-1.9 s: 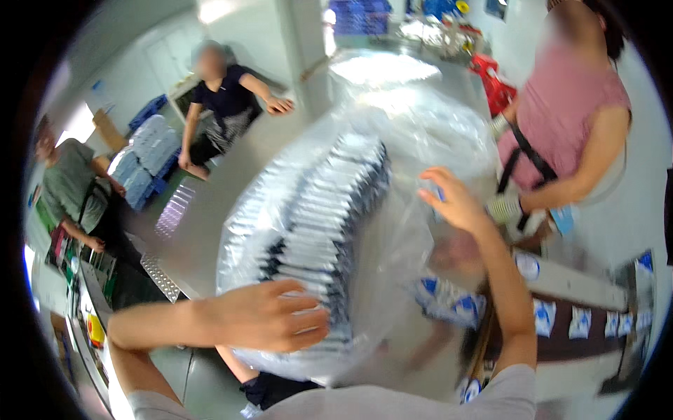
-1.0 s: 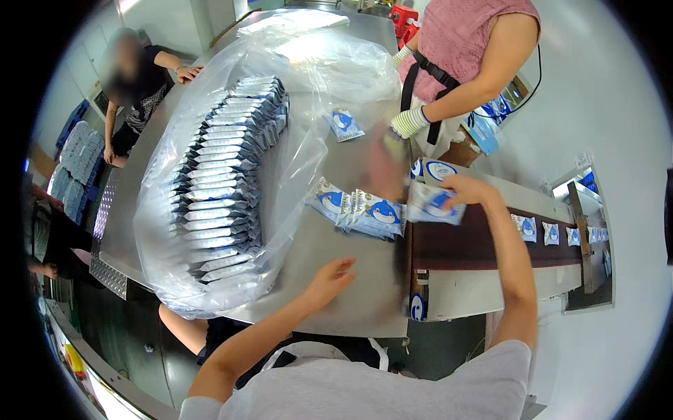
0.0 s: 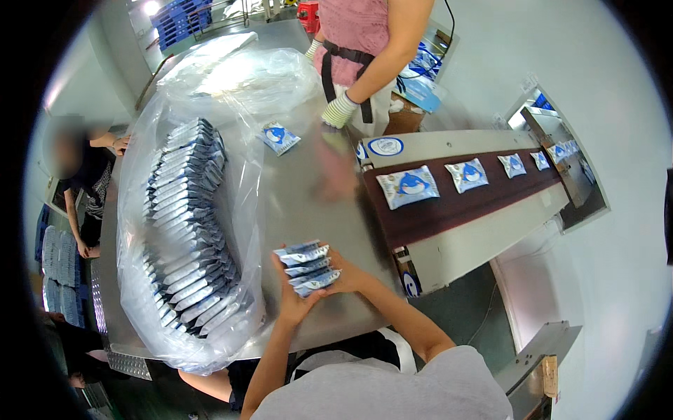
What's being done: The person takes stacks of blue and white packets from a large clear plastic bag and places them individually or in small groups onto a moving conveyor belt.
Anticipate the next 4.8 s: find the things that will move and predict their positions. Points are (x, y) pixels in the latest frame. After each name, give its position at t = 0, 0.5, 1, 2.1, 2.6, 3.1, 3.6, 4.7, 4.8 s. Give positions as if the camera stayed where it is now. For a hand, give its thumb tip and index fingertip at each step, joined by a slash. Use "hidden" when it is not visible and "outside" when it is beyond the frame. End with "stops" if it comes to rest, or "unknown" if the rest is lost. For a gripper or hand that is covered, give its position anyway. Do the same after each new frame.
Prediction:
large clear plastic bag of packets: (191, 231) (191, 231) (186, 249) (175, 269) stops
stack of blue and white packets: (307, 268) (337, 279) (172, 305) (177, 335) hidden hidden hidden hidden hidden
stack of blue and white packets: hidden hidden hidden (312, 221) (312, 221) (312, 221) (317, 223) (298, 294) (300, 297)
left hand: (325, 291)/(287, 253) (222, 360)/(195, 320) (171, 359)/(167, 362) (162, 385)/(131, 371) (311, 337)/(308, 331) (338, 268)/(328, 258) (308, 217)/(319, 219) (315, 314)/(278, 282) (308, 327)/(254, 282)
right hand: (312, 294)/(307, 240) (352, 294)/(350, 248) (203, 300)/(162, 274) (185, 341)/(158, 342) (313, 218)/(296, 200) (399, 184)/(396, 170) (319, 225)/(322, 221) (310, 319)/(295, 279) (313, 310)/(298, 268)

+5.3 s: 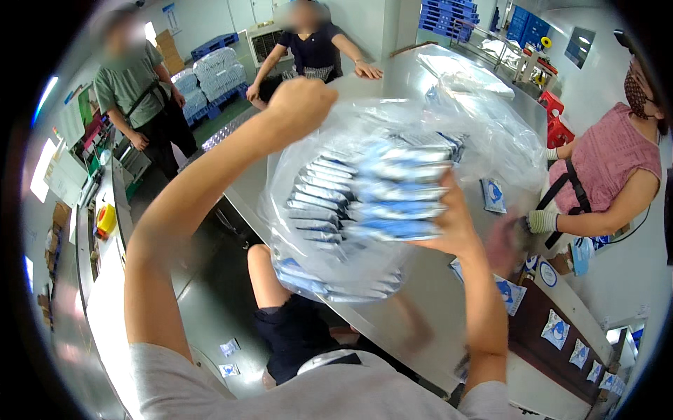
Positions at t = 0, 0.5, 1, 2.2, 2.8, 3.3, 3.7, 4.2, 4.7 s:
large clear plastic bag of packets: (352, 194) (363, 179) (378, 180) (378, 180) (378, 180) (356, 194) (370, 180) (364, 179) (364, 179)
stack of blue and white packets: (402, 193) (322, 197) (339, 191) hidden hidden hidden hidden hidden hidden
stack of blue and white packets: hidden (476, 270) (476, 270) (470, 284) (423, 267) (460, 201) (343, 166) (334, 161) hidden
left hand: (319, 107)/(318, 105) (317, 96)/(310, 94) (351, 235)/(344, 201) (479, 291)/(475, 295) (347, 255)/(365, 181) (303, 109)/(311, 95) (355, 76)/(354, 74) (392, 377)/(407, 354) (412, 306)/(415, 301)
right hand: (398, 229)/(415, 164) (301, 223)/(311, 175) (304, 218)/(317, 180) (476, 297)/(477, 292) (421, 289)/(438, 260) (461, 231)/(487, 165) (325, 188)/(329, 145) (342, 174)/(355, 145) (421, 319)/(425, 319)

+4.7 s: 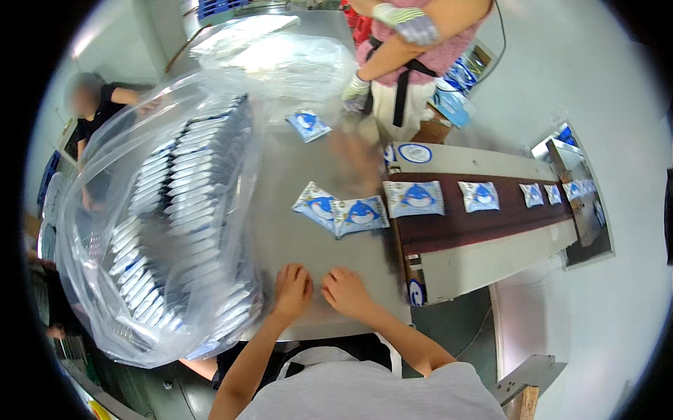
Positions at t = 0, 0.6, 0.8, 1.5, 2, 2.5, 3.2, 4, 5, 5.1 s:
large clear plastic bag of packets: (163, 215) (163, 215) (163, 215) (163, 215) (163, 215) (163, 215) (163, 215) (172, 237) (155, 213) (155, 213)
stack of blue and white packets: (342, 211) (342, 211) (342, 211) (346, 213) (312, 201) (297, 219) (309, 283) (156, 184) hidden hidden
left hand: (308, 283)/(306, 278) (306, 285)/(302, 282) (305, 286)/(302, 284) (350, 234)/(344, 226) (297, 194)/(293, 199) (260, 231)/(272, 208) (330, 312)/(300, 257) (84, 179)/(80, 168) (299, 396)/(295, 364) (301, 379)/(300, 353)
right hand: (325, 288)/(331, 285) (502, 183)/(495, 176) (492, 194)/(488, 183) (362, 223)/(348, 194) (308, 203)/(313, 197) (311, 209)/(313, 198) (320, 307)/(315, 257) (193, 188)/(163, 140) (190, 257)/(184, 229) (218, 252)/(212, 226)

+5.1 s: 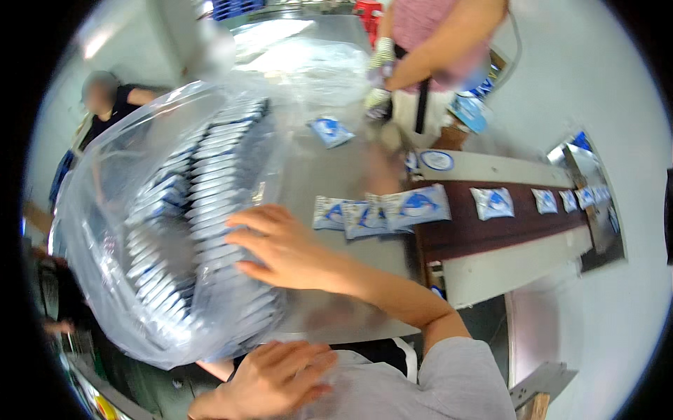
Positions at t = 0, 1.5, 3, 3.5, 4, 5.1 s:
large clear plastic bag of packets: (173, 220) (173, 220) (187, 235) (187, 225) (180, 217) (180, 217)
stack of blue and white packets: (363, 215) (317, 221) (226, 132) (162, 174) (152, 179) hidden
stack of blue and white packets: hidden hidden (332, 220) (332, 220) (332, 220) (360, 223)
left hand: (328, 386)/(328, 360) (308, 217)/(294, 209) (132, 123)/(133, 110) (114, 124)/(117, 116) (185, 324)/(170, 284) (372, 235)/(370, 236)
right hand: (244, 261)/(237, 235) (309, 239)/(327, 192) (237, 165)/(240, 109) (145, 200)/(154, 159) (159, 218)/(166, 188) (385, 233)/(367, 201)

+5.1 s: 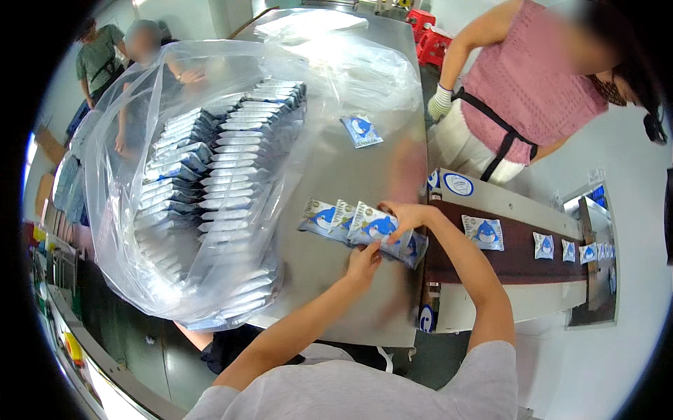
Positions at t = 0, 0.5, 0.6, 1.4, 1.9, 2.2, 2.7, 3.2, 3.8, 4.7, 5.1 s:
stack of blue and white packets: (368, 228) (328, 230) (311, 234) (326, 286) (326, 281) (310, 163) (187, 99) (146, 104) hidden hidden hidden
stack of blue and white packets: hidden hidden hidden hidden (374, 223) (374, 223) (374, 223) (374, 223) (374, 223) (365, 242) (334, 272)
left hand: (377, 242)/(375, 243) (326, 222)/(324, 226) (315, 225)/(310, 227) (333, 305)/(307, 248) (252, 362)/(251, 304) (209, 70)/(217, 34) (182, 48)/(182, 42) (130, 108)/(141, 66) (265, 374)/(269, 359) (363, 247)/(357, 237) (345, 304)/(321, 250)
right hand: (390, 244)/(380, 208) (328, 236)/(335, 205) (313, 241)/(324, 213) (326, 299)/(338, 252) (341, 298)/(349, 257) (326, 210)/(355, 162) (209, 111)/(205, 86) (256, 108)/(251, 79) (520, 234)/(517, 216) (362, 259)/(377, 227) (336, 302)/(356, 249)

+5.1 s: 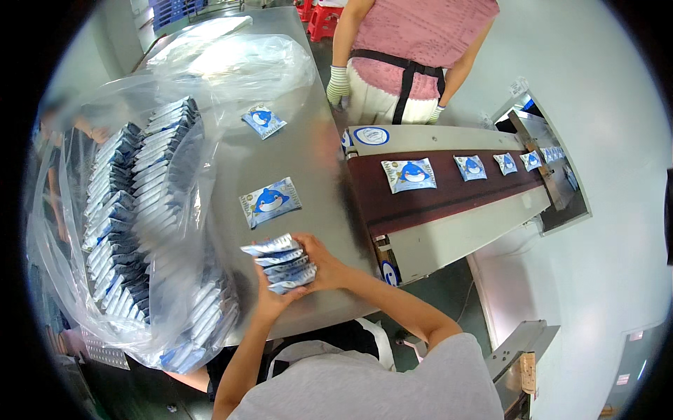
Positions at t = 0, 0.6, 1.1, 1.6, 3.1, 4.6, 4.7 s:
large clear plastic bag of packets: (131, 220) (131, 220) (140, 233) (128, 231) (144, 230) stops
stack of blue and white packets: (284, 264) (289, 265) (211, 181) hidden (168, 297) stops
stack of blue and white packets: hidden hidden hidden (171, 339) (305, 208) (303, 270) (309, 257)
left hand: (305, 290)/(263, 247) (303, 301)/(278, 275) (167, 330)/(143, 311) (152, 330)/(140, 336) (324, 228)/(322, 227) (296, 324)/(291, 306) (288, 330)/(285, 315)
right hand: (296, 291)/(293, 233) (302, 301)/(293, 254) (223, 239)/(217, 198) (192, 272)/(165, 244) (325, 213)/(310, 203) (319, 284)/(315, 235) (325, 263)/(321, 208)

